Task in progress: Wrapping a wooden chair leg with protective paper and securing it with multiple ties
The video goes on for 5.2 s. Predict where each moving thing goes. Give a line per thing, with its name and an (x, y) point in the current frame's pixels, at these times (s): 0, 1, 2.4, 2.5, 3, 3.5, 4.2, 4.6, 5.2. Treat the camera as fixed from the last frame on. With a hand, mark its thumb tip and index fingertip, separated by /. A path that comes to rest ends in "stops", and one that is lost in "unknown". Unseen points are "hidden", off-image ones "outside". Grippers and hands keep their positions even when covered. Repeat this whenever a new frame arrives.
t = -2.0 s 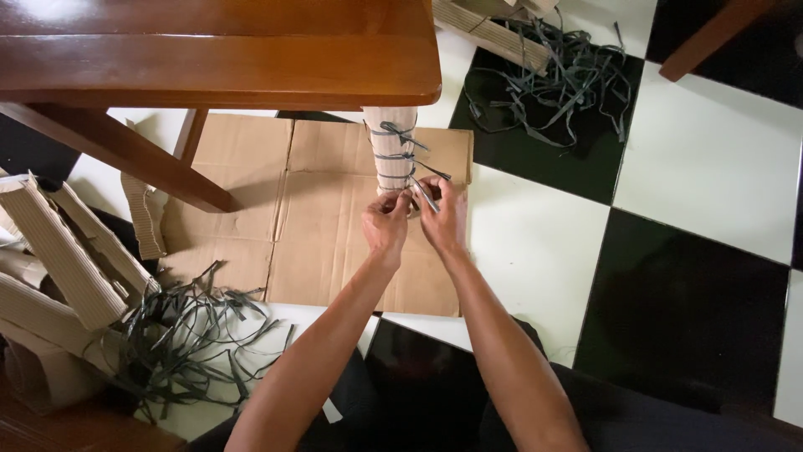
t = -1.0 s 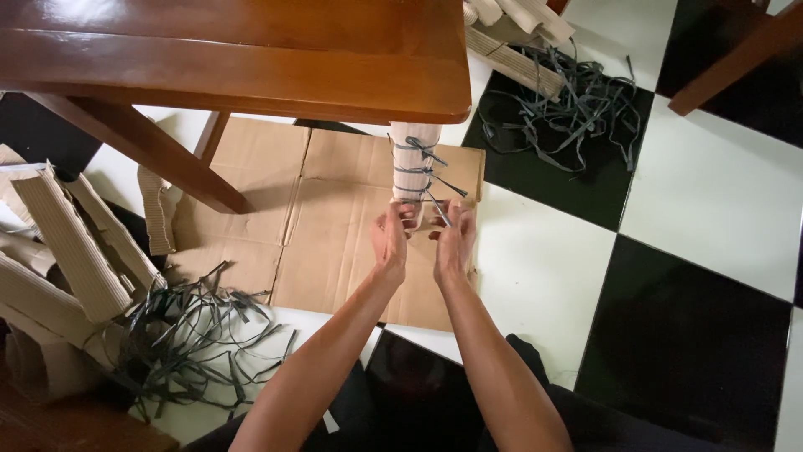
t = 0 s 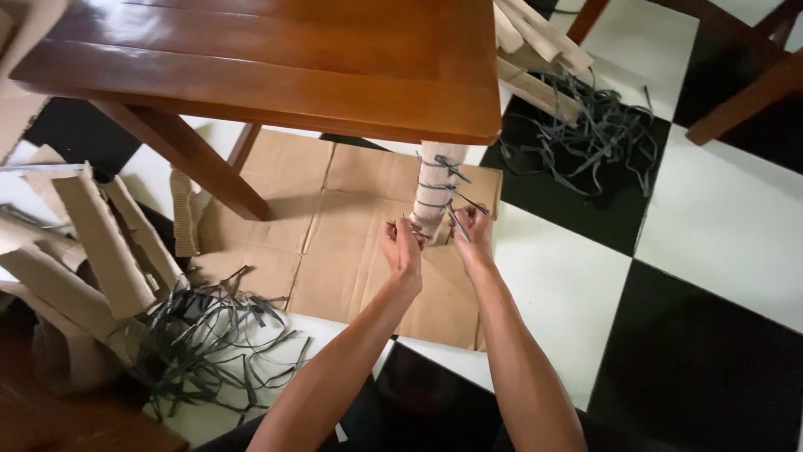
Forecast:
thin dark tie string: (424, 234) (422, 219) (409, 190) (408, 195) (427, 211) (427, 224) (441, 221) stops
left hand: (407, 218)/(408, 224) (403, 220)/(409, 224) (407, 189)/(416, 188) (403, 193)/(412, 189) (411, 213)/(415, 213) (424, 236)/(427, 238) (443, 217)/(445, 221) (447, 211)/(446, 219) (441, 216)/(443, 224)
right hand: (457, 210)/(458, 216) (458, 200)/(451, 196) (445, 197)/(442, 193) (444, 193)/(446, 193) (452, 221)/(447, 214) (450, 214)/(451, 205) (452, 225)/(452, 228) (449, 228)/(449, 229) (453, 220)/(452, 222)

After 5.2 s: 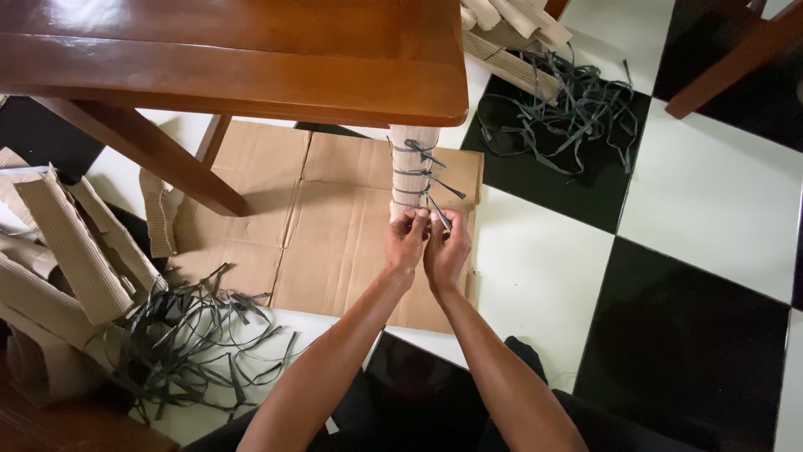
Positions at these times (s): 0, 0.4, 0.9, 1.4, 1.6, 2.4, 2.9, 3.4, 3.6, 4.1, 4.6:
thin dark tie string: (427, 215) (428, 213) (426, 211) (420, 208) (418, 210) (423, 214) (421, 213) (421, 211) (416, 210) (414, 208) (410, 210)
left hand: (424, 209)/(425, 217) (425, 206)/(422, 213) (429, 208)/(426, 208) (434, 211)/(428, 215) (428, 210)/(429, 217) (424, 209)/(423, 218) (421, 210)/(421, 214) (425, 210)/(428, 219) (422, 213)/(422, 218) (413, 217)/(411, 218) (407, 216)/(406, 214)
right hand: (434, 213)/(434, 214) (440, 216)/(441, 219) (441, 213)/(440, 214) (433, 201)/(434, 201) (440, 197)/(441, 201) (428, 205)/(426, 212) (429, 204)/(425, 214) (435, 197)/(432, 208) (430, 198)/(434, 202) (434, 186)/(438, 190) (423, 203)/(425, 198)

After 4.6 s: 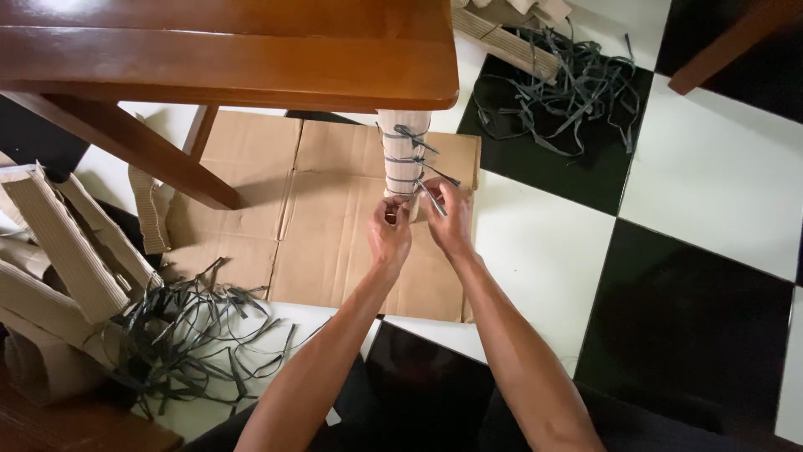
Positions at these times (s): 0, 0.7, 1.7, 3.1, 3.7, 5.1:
left hand: (405, 207)/(405, 205) (413, 204)/(408, 204) (424, 203)/(421, 208) (417, 203)/(418, 207) (415, 202)/(419, 211) (423, 197)/(426, 202)
right hand: (421, 194)/(423, 188) (425, 194)/(430, 195) (426, 210)/(422, 220) (423, 207)/(420, 200) (424, 203)/(426, 200) (427, 202)/(425, 200)

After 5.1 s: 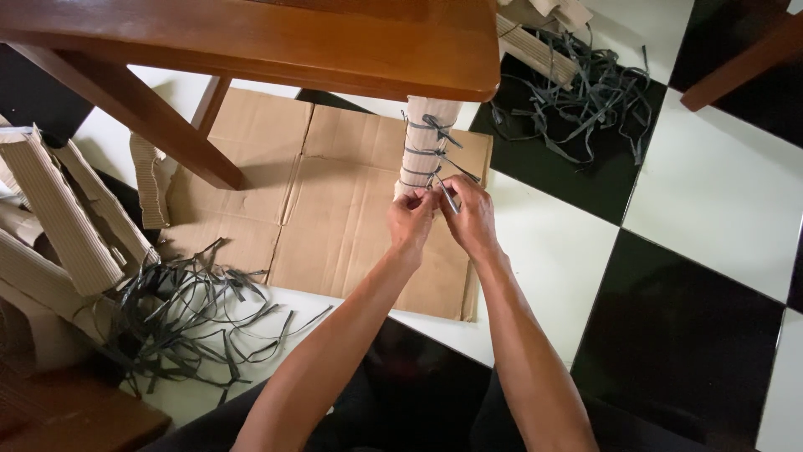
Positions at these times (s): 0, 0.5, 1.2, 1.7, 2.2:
left hand: (432, 188)/(435, 194) (432, 194)/(432, 194) (428, 194)/(431, 197) (416, 185)/(422, 190) (422, 198)/(425, 192)

